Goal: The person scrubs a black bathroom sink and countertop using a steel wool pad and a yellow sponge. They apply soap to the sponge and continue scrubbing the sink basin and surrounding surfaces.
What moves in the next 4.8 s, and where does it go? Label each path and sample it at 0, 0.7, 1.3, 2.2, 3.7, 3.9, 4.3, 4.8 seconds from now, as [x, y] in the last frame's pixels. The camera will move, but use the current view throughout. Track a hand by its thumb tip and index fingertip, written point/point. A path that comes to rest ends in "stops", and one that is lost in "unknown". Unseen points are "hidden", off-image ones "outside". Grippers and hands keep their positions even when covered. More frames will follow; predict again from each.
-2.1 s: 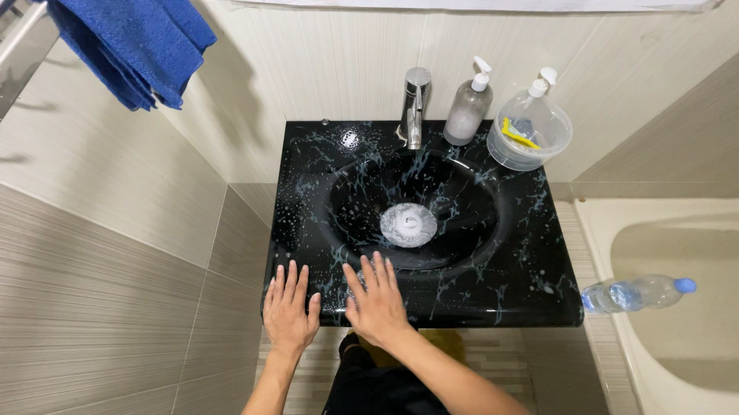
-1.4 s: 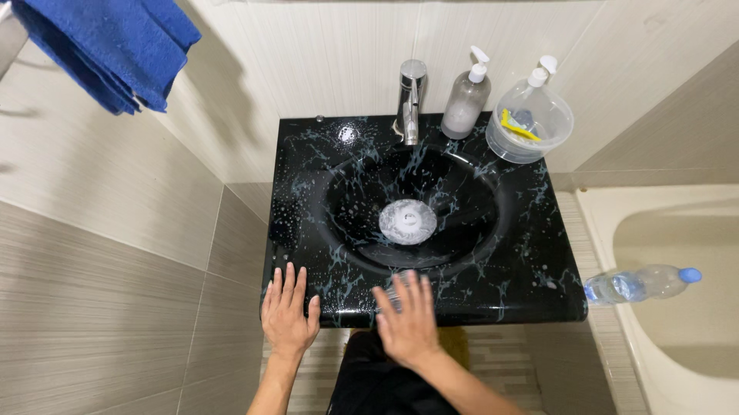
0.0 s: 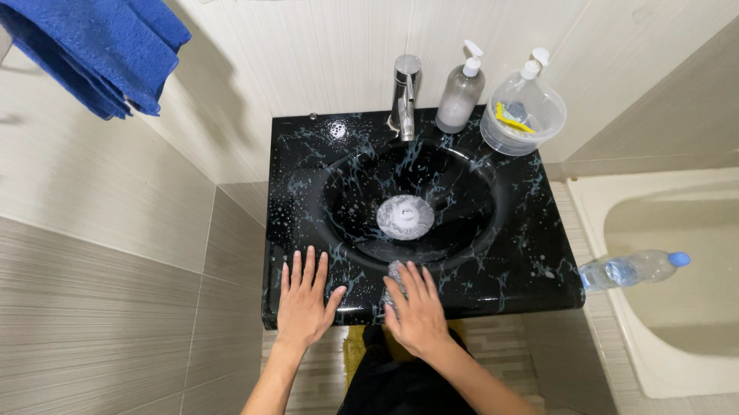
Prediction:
steel wool pad: [397, 284] [424, 280] [425, 298] [409, 293] [402, 292] [435, 274] [420, 291] [440, 283]
left hand: [343, 287]/[322, 252] [383, 288]/[376, 258] [372, 272]/[373, 250] [361, 261]/[361, 247] [363, 260]/[360, 244] stops
right hand: [387, 306]/[389, 276] [430, 307]/[424, 277] [419, 324]/[407, 298] [414, 330]/[396, 304] [409, 330]/[388, 307] [437, 310]/[417, 284] [427, 331]/[402, 307] [427, 314]/[427, 282]

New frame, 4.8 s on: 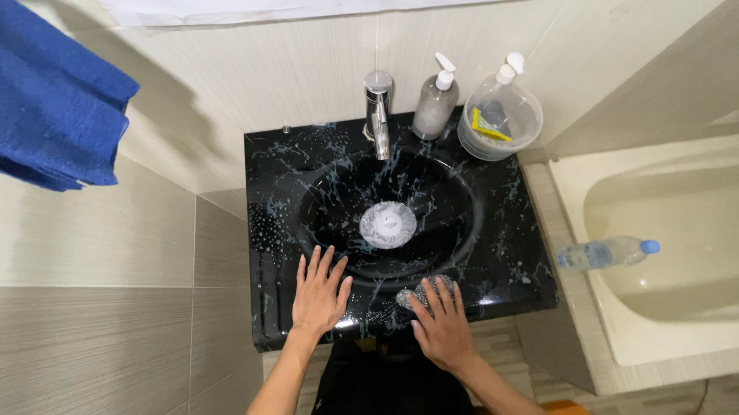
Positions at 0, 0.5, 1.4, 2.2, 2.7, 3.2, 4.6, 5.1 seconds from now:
steel wool pad: [423, 292] [413, 294] [410, 287] [352, 279] [356, 289] [396, 293] [381, 303] [291, 282]
left hand: [350, 278]/[344, 256] [351, 305]/[337, 272] [338, 301]/[329, 278] [337, 300]/[325, 276] [340, 301]/[327, 276] [330, 306]/[314, 280] [301, 308]/[282, 282] [262, 314]/[247, 289]
right hand: [413, 322]/[410, 292] [400, 323]/[399, 294] [400, 319]/[398, 289] [352, 302]/[348, 275] [357, 302]/[354, 291] [401, 310]/[392, 294] [382, 343]/[367, 314] [294, 324]/[280, 293]

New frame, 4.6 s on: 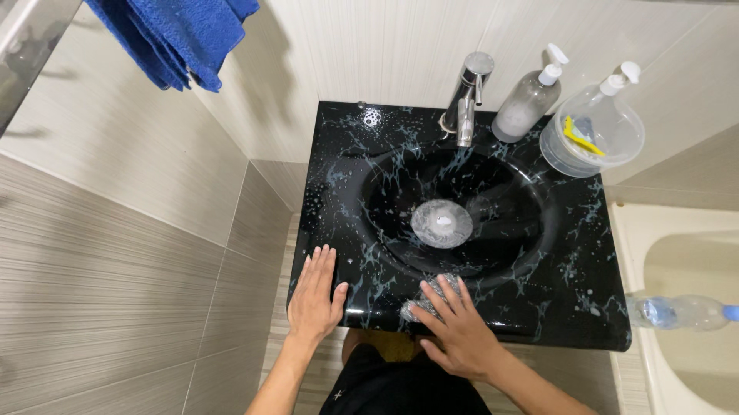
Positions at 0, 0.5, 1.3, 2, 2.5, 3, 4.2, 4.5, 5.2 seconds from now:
steel wool pad: [430, 299] [339, 252] [411, 293] [505, 306] [470, 294] [573, 300] [397, 243] [391, 230] [387, 228]
left hand: [344, 281]/[331, 248] [304, 276]/[294, 247] [297, 286]/[297, 250] [334, 283]/[327, 256] [342, 288]/[332, 256] [347, 292]/[336, 259] [406, 247]/[388, 249] [400, 234]/[381, 209] [396, 231]/[374, 204]
right hand: [422, 343]/[413, 305] [332, 297]/[325, 261] [392, 328]/[394, 290] [485, 320]/[488, 299] [448, 313]/[453, 289] [548, 320]/[557, 294] [464, 211]/[466, 204] [455, 207]/[459, 199] [442, 230]/[455, 227]

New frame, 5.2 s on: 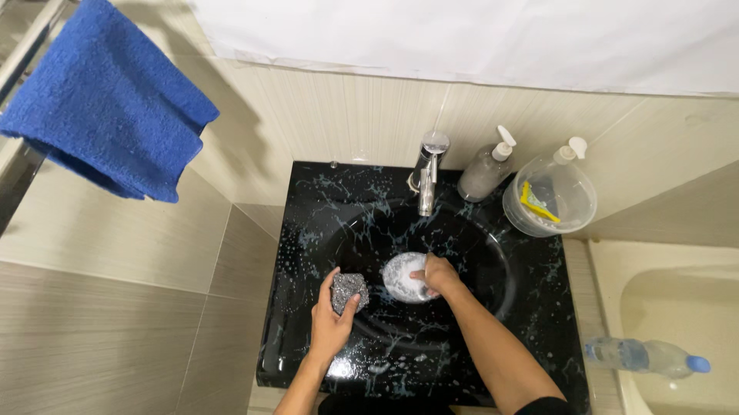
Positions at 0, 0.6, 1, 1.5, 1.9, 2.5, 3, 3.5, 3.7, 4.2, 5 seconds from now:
steel wool pad: [349, 292] [365, 281] [367, 286] [371, 273] [397, 247] [425, 236] [407, 219] [427, 230] [431, 226] [410, 232] [417, 235]
left hand: [357, 296]/[337, 268] [371, 284]/[355, 256] [373, 290]/[359, 262] [374, 277]/[360, 251] [399, 253]/[390, 229] [424, 221]/[425, 219] [395, 215]/[397, 215] [413, 208]/[414, 201] [418, 212]/[419, 194] [383, 205]/[386, 190] [407, 225]/[408, 219]
right hand: [411, 277]/[425, 273] [412, 276]/[431, 282] [407, 283]/[421, 284] [449, 196]/[434, 217] [436, 152]/[431, 171] [432, 220]/[434, 205] [417, 204]/[417, 208] [431, 208]/[420, 197] [435, 207]/[418, 203] [408, 207]/[405, 210] [416, 214]/[409, 213]

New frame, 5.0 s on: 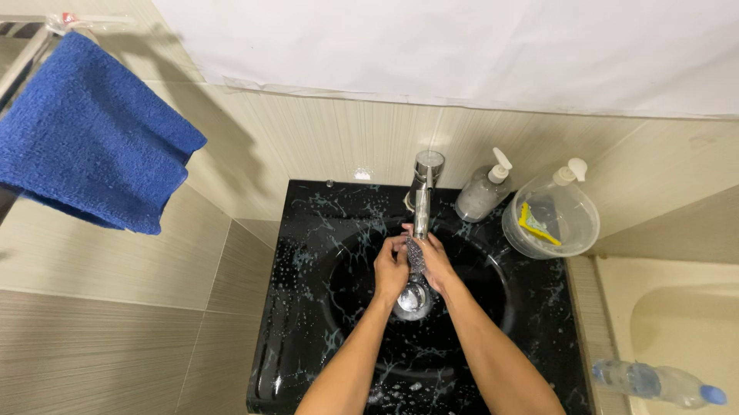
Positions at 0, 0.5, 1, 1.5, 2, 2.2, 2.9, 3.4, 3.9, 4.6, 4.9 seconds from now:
steel wool pad: [416, 257] [410, 241] [421, 260] [403, 226] [429, 246] [403, 218] [405, 224] [409, 237] [414, 251] [412, 255] [417, 243]
left hand: [405, 246]/[406, 240] [374, 254]/[371, 244] [409, 230]/[422, 233] [419, 219]/[423, 228] [434, 222]/[435, 238] [422, 218]/[421, 235] [422, 227]/[424, 238] [414, 241]/[420, 233] [374, 233]/[382, 229] [411, 271]/[406, 234] [405, 255]/[400, 234]
right hand: [414, 236]/[407, 234] [399, 225]/[404, 239] [425, 238]/[418, 232] [456, 257]/[456, 249] [449, 248]/[443, 246] [445, 251]/[439, 249] [434, 232]/[423, 226] [417, 229]/[411, 223] [417, 214]/[407, 233] [423, 243]/[418, 246] [419, 255]/[419, 242]

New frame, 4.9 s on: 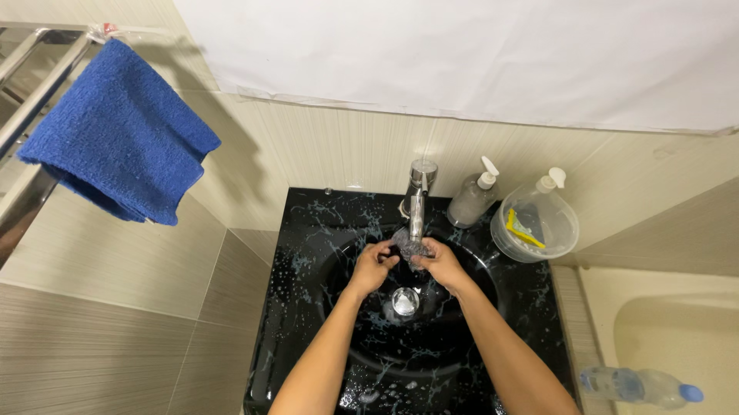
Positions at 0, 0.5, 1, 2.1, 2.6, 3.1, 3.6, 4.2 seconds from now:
steel wool pad: [410, 247] [416, 256] [417, 260] [430, 252] [470, 294] [531, 304] [515, 309] [529, 313]
left hand: [398, 258]/[393, 239] [408, 250]/[416, 242] [404, 241]/[402, 223] [401, 233]/[413, 240] [429, 248]/[430, 254] [446, 258]/[461, 257] [430, 206]/[433, 185] [446, 237]/[452, 228]
right hand: [411, 258]/[411, 246] [428, 260]/[439, 237] [408, 241]/[406, 228] [420, 247]/[433, 236] [469, 300]/[475, 282] [539, 304]/[547, 295] [523, 310]/[529, 300] [538, 316]/[544, 307]

